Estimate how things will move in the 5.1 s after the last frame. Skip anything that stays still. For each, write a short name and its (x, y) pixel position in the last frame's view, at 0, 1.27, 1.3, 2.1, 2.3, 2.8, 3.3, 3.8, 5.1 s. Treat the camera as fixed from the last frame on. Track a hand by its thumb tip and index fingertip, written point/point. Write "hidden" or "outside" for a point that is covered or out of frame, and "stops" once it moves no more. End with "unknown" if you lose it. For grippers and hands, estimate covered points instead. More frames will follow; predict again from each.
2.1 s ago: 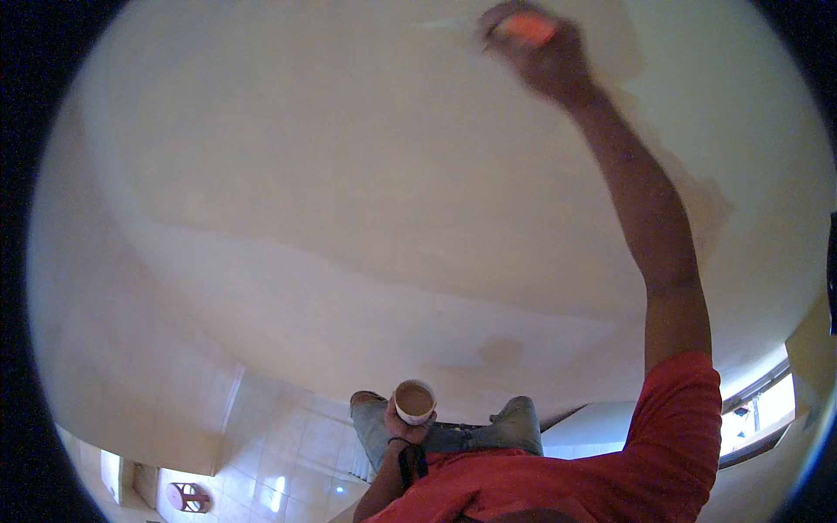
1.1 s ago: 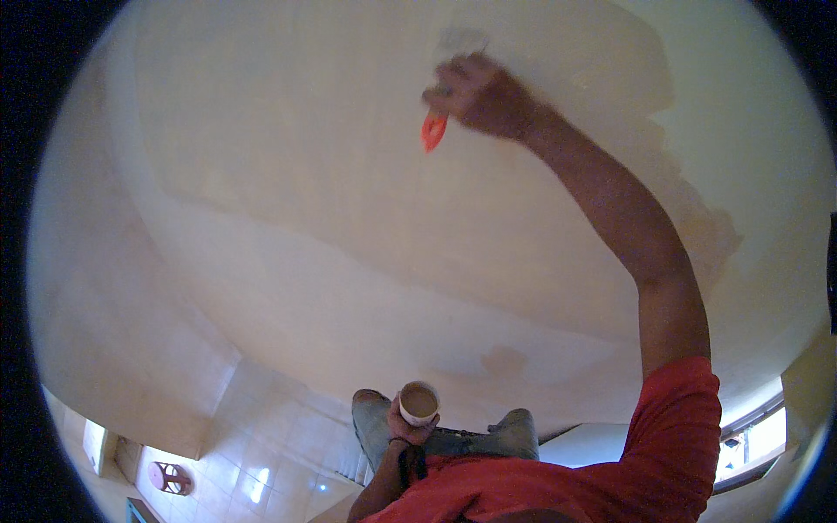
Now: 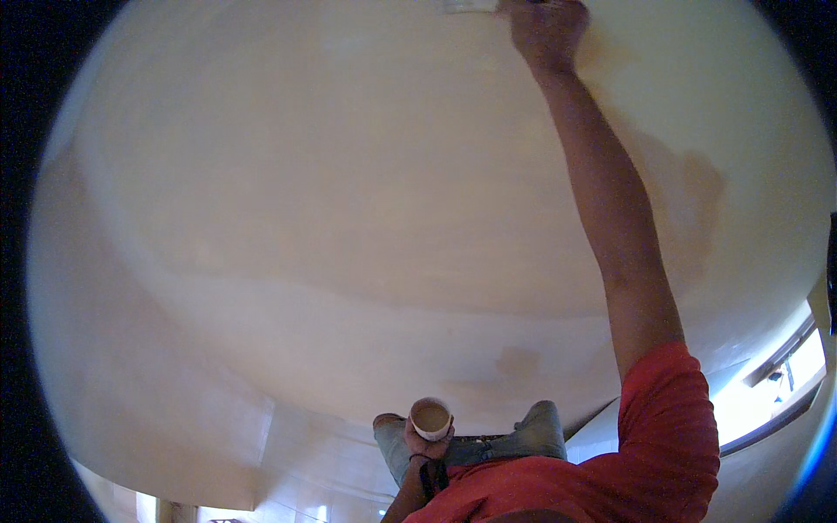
paintbrush with orange-tipped handle: (494, 5) (563, 43) (562, 46) (549, 92) (439, 106) (502, 105) (653, 231) (476, 317) (633, 178)
right hand: outside (540, 55)/(534, 47) (535, 52)/(528, 43) (540, 88)/(534, 74) (434, 111)/(427, 96) (484, 109)/(485, 100) (639, 207)/(644, 208) (469, 323)/(473, 319) (614, 165)/(617, 151)

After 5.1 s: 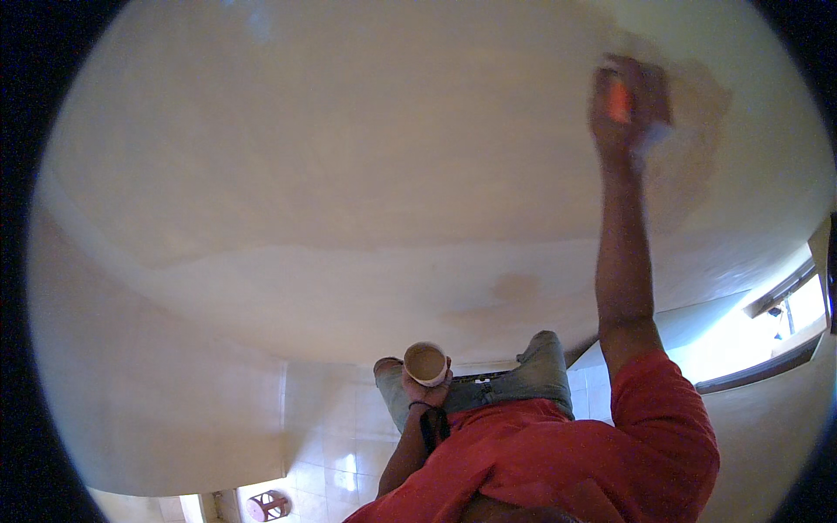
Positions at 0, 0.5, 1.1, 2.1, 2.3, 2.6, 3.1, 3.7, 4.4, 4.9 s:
paintbrush with orange-tipped handle: (617, 89) (353, 166) (512, 143) (261, 154) (246, 35) (485, 109) (570, 316) (500, 273) (516, 239) (372, 251)
right hand: (593, 75)/(594, 58) (356, 177)/(348, 170) (502, 145)/(496, 136) (257, 163)/(251, 158) (233, 53)/(246, 34) (427, 115)/(435, 105) (575, 310)/(574, 311) (484, 275)/(489, 267) (498, 237)/(501, 233) (366, 265)/(362, 256)

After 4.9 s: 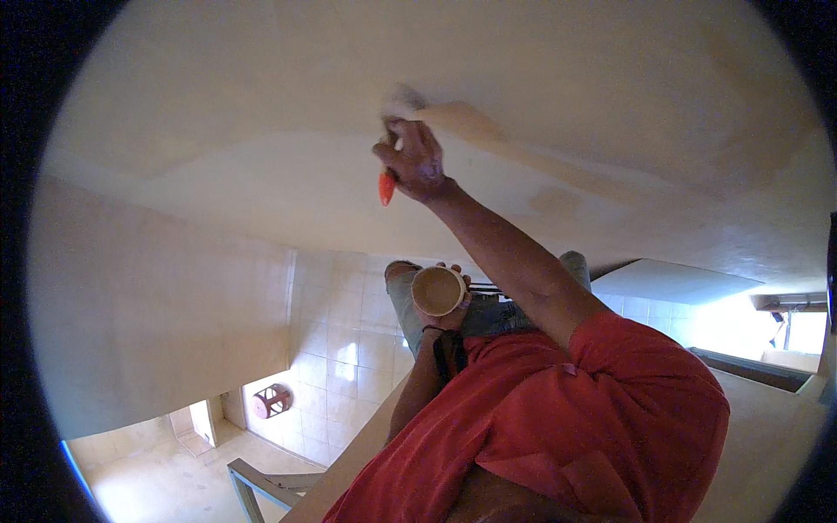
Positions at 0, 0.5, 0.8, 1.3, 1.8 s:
paintbrush with orange-tipped handle: (392, 146) (522, 180) (608, 258) (600, 231) (676, 217)
white cup of paint: (438, 290) (439, 287) (435, 284) (435, 273) (435, 282)
left hand: (416, 283)/(441, 265) (418, 278)/(443, 263) (413, 274)/(440, 263) (420, 262)/(451, 250) (418, 268)/(452, 257)
right hand: (384, 162)/(380, 151) (505, 186)/(508, 179) (606, 254)/(610, 250) (608, 233)/(608, 227) (671, 188)/(682, 188)

